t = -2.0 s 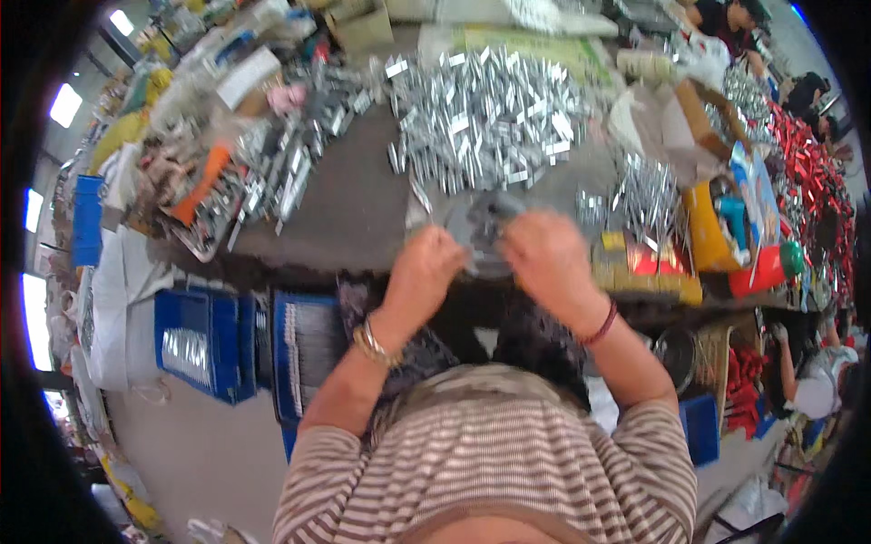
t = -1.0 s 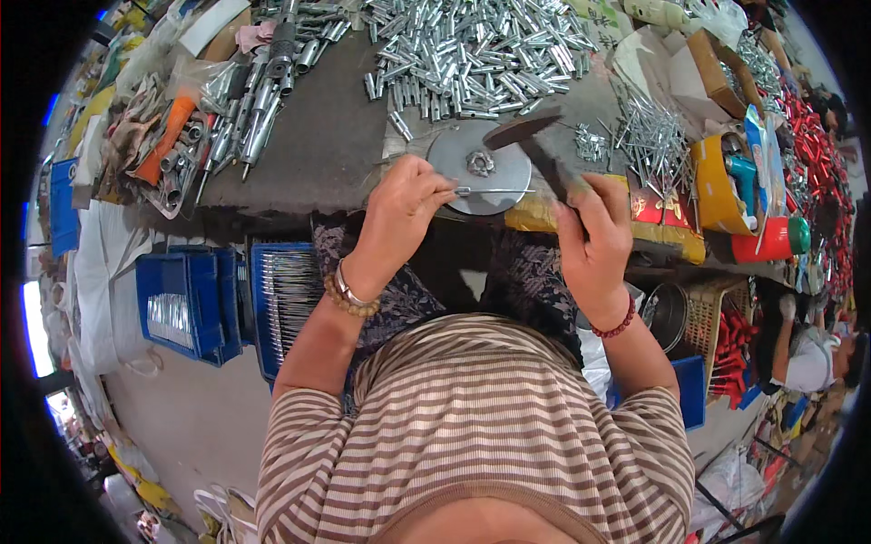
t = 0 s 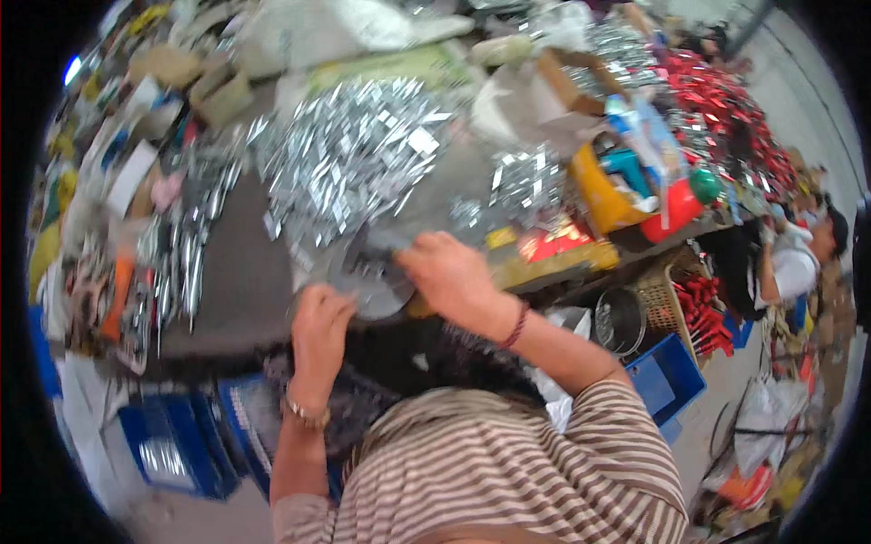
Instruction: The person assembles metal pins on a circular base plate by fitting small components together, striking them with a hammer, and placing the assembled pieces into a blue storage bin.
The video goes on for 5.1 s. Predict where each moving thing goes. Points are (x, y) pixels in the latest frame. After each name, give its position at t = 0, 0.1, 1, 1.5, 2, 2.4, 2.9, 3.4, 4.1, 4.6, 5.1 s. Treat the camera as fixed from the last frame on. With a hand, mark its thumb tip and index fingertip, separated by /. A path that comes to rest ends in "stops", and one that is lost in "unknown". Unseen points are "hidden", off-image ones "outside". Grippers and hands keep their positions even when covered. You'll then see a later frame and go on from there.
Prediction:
metal socket with hinged rod: (357, 299) (367, 301) (375, 316) (311, 355) (263, 424) hidden hidden hidden hidden hidden hidden
chrome socket sleeve: (299, 256) (299, 256) (299, 256) (299, 256) (299, 256) (299, 256) (294, 253) (322, 282) (357, 299) stops
thin metal rod: hidden hidden hidden hidden hidden hidden hidden hidden (402, 248) (413, 265) (390, 292)
left hand: (350, 308)/(349, 301) (352, 313)/(351, 304) (356, 317)/(341, 290) (303, 352)/(276, 334) (264, 421)/(253, 426) (237, 415)/(228, 418) (309, 258)/(290, 242) (329, 292)/(318, 262) (360, 300)/(353, 291) stops
right hand: (419, 268)/(405, 257) (416, 273)/(408, 260) (397, 350)/(393, 344) (375, 370)/(357, 348) (389, 358)/(374, 340) (391, 364)/(379, 351) (381, 371)/(372, 352) (494, 213)/(499, 184) (399, 273)/(399, 255) (407, 276)/(404, 266) (404, 293)/(406, 288)

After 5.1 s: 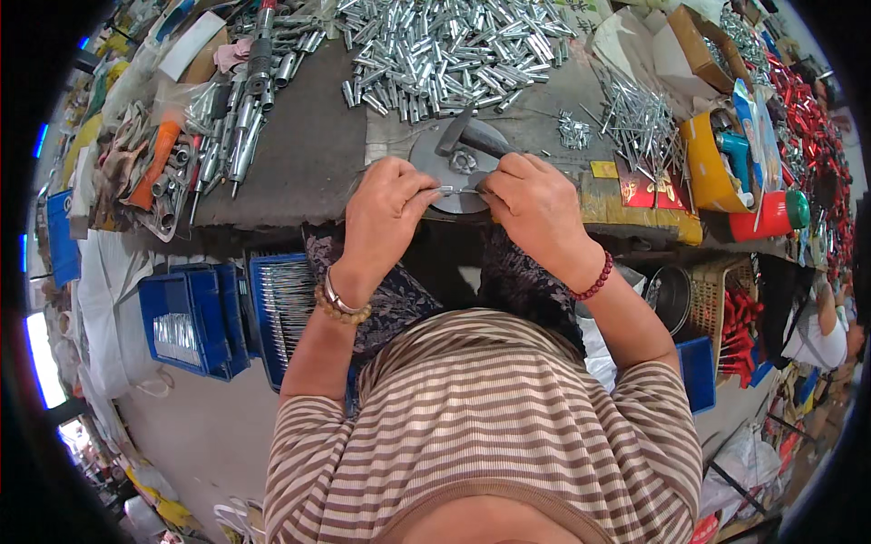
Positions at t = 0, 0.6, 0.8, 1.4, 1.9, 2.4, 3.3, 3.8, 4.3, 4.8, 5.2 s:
hammer: (486, 144) (486, 144) (486, 144) (486, 144) (486, 144) (486, 144) (498, 163) (511, 160) (499, 149) stops
thin metal rod: (474, 192) (470, 188) (468, 189) (485, 193) hidden hidden (487, 190) (492, 198) (472, 193) stops
right hand: (489, 197)/(493, 192) (492, 190)/(491, 188) (490, 193)/(488, 189) (553, 153)/(557, 143) (458, 179)/(446, 161) (467, 184)/(457, 150) (531, 194)/(528, 172) (539, 197)/(535, 171) (494, 196)/(489, 185) (495, 195)/(485, 190) (494, 198)/(496, 194)

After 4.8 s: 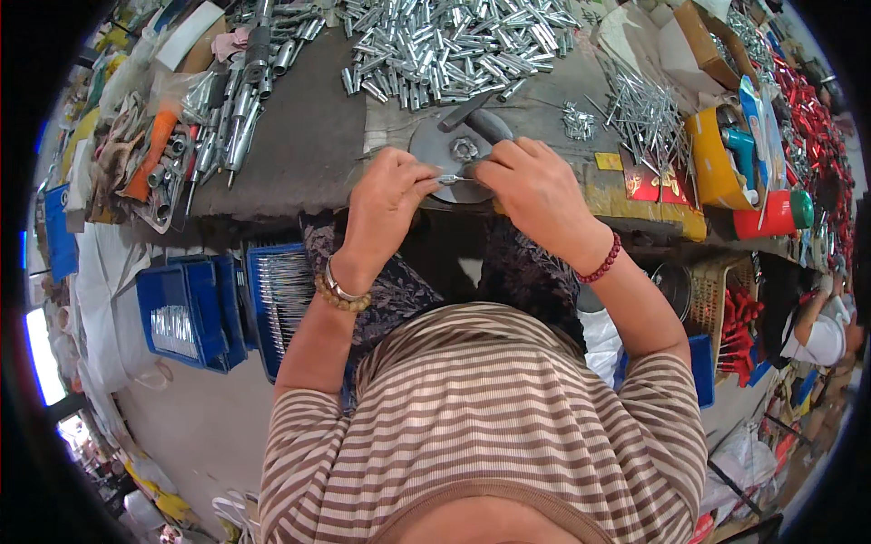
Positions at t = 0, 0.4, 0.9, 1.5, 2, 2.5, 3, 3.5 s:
thin metal rod: (467, 180) (467, 180) (464, 179) (480, 182) (484, 181) (482, 182) (489, 180) hidden
right hand: (497, 186)/(487, 180) (496, 188)/(498, 184) (491, 186)/(491, 183) (520, 172)/(520, 159) (595, 146)/(600, 138) (607, 154)/(610, 145) (586, 143)/(596, 131) (455, 166)/(441, 127)

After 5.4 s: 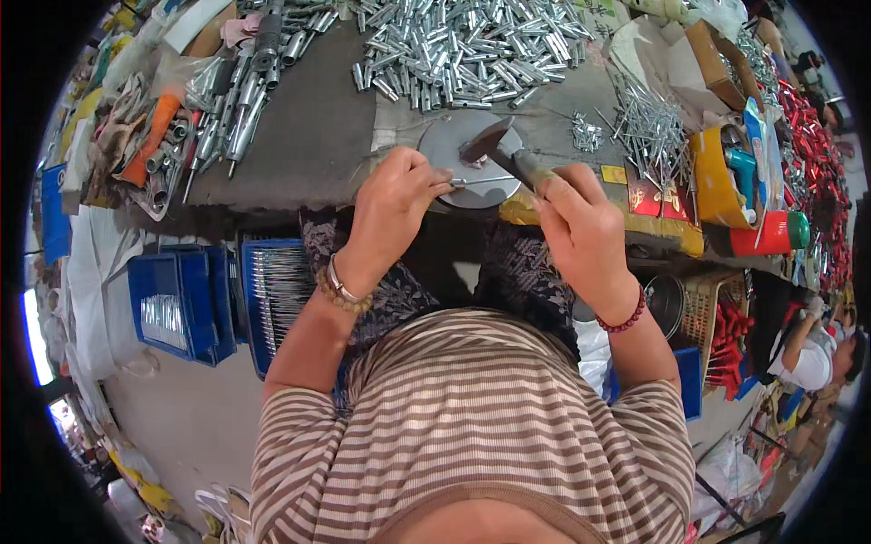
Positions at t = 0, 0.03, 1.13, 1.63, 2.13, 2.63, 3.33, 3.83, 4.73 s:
hammer: (514, 163) (514, 165) (498, 185) (529, 163) (521, 169) (521, 144) (515, 135) (517, 135) (519, 148)
thin metal rod: (491, 180) (491, 179) (512, 177) (498, 180) (488, 174) (496, 166) (491, 181) (496, 182) (489, 190)
left hand: (442, 191)/(440, 178) (440, 190)/(441, 176) (445, 190)/(441, 178) (439, 192)/(458, 170) (442, 187)/(441, 174) (439, 185)/(451, 165) (438, 188)/(457, 166) (436, 186)/(449, 168) (437, 190)/(438, 178)
right hand: (542, 202)/(538, 187) (542, 204)/(539, 189) (537, 222)/(516, 202) (549, 204)/(552, 181) (540, 212)/(534, 196) (543, 167)/(535, 136) (512, 186)/(519, 174) (543, 165)/(540, 147) (520, 187)/(518, 172)

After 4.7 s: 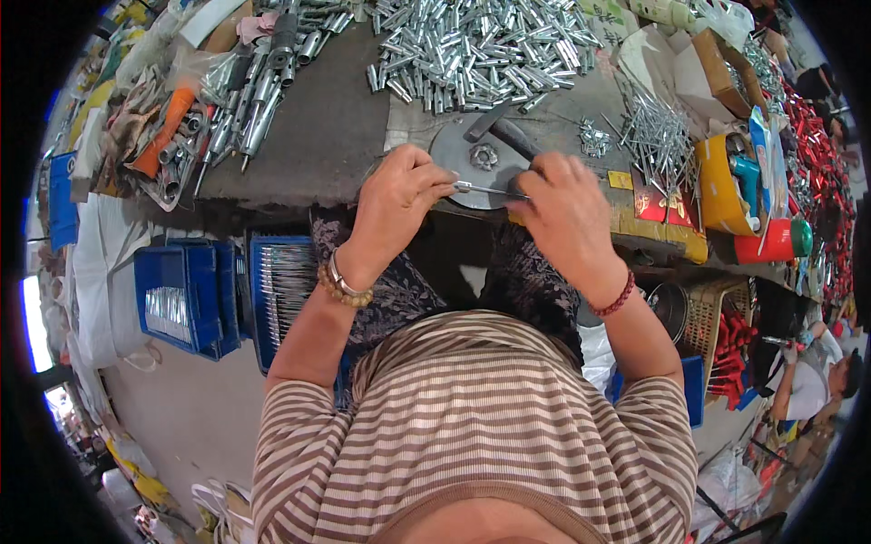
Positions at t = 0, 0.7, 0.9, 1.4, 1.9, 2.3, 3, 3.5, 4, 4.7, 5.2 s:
chrome socket sleeve: (460, 185) (437, 189) (409, 186) (283, 304) hidden hidden hidden hidden hidden hidden hidden
thin metal rod: (498, 192) (454, 236) (432, 243) hidden hidden hidden hidden hidden hidden hidden hidden
chrome socket sleeve: hidden hidden hidden hidden hidden (367, 108) (403, 102) (447, 184) (453, 180) stops
thin metal rod: hidden hidden hidden hidden hidden hidden hidden (632, 114) (499, 185) (490, 186) (493, 189)
left hand: (447, 191)/(448, 179) (436, 206)/(415, 176) (412, 212)/(382, 183) (291, 295)/(279, 297) (263, 284)/(251, 288) (379, 110)/(371, 92) (395, 112)/(385, 94) (445, 189)/(447, 175) (453, 187)/(447, 176) (448, 188)/(447, 180) (444, 192)/(446, 182)
right hand: (528, 189)/(526, 174) (461, 263)/(465, 241) (465, 255)/(464, 231) (477, 245)/(467, 224) (470, 260)/(461, 241) (459, 267)/(451, 244) (620, 127)/(619, 107) (625, 140)/(633, 124) (523, 198)/(524, 185) (517, 204)/(517, 192) (533, 192)/(531, 185)

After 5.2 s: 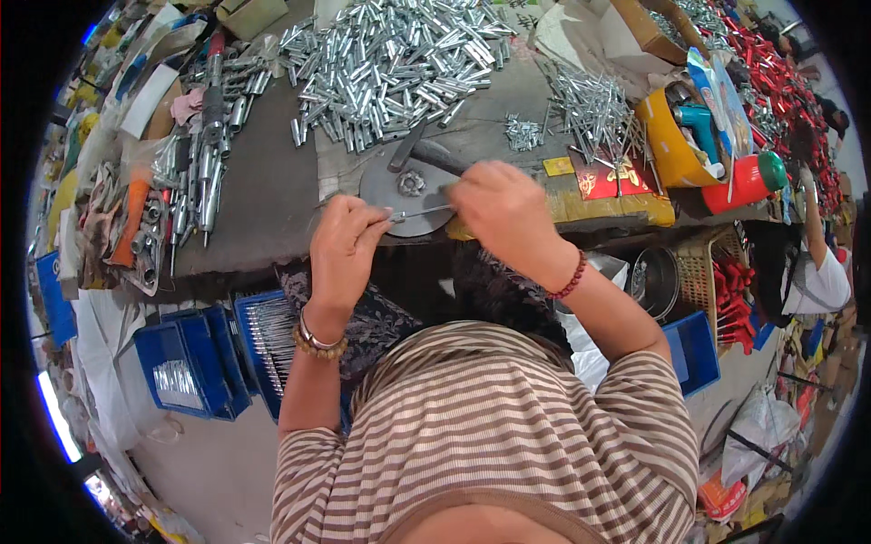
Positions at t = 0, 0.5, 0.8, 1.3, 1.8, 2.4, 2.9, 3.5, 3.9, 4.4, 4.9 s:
hammer: (442, 160) (442, 160) (442, 160) (442, 160) (442, 160) (442, 160) (442, 160) (459, 169) (439, 195) (444, 180) (444, 200)
right hand: (471, 204)/(466, 198) (522, 148)/(524, 139) (528, 146)/(534, 134) (459, 177)/(467, 165) (418, 210)/(420, 198) (418, 209)/(417, 199) (451, 182)/(448, 175) (479, 191)/(473, 170) (474, 224)/(459, 211) (470, 218)/(460, 205) (480, 228)/(469, 217)

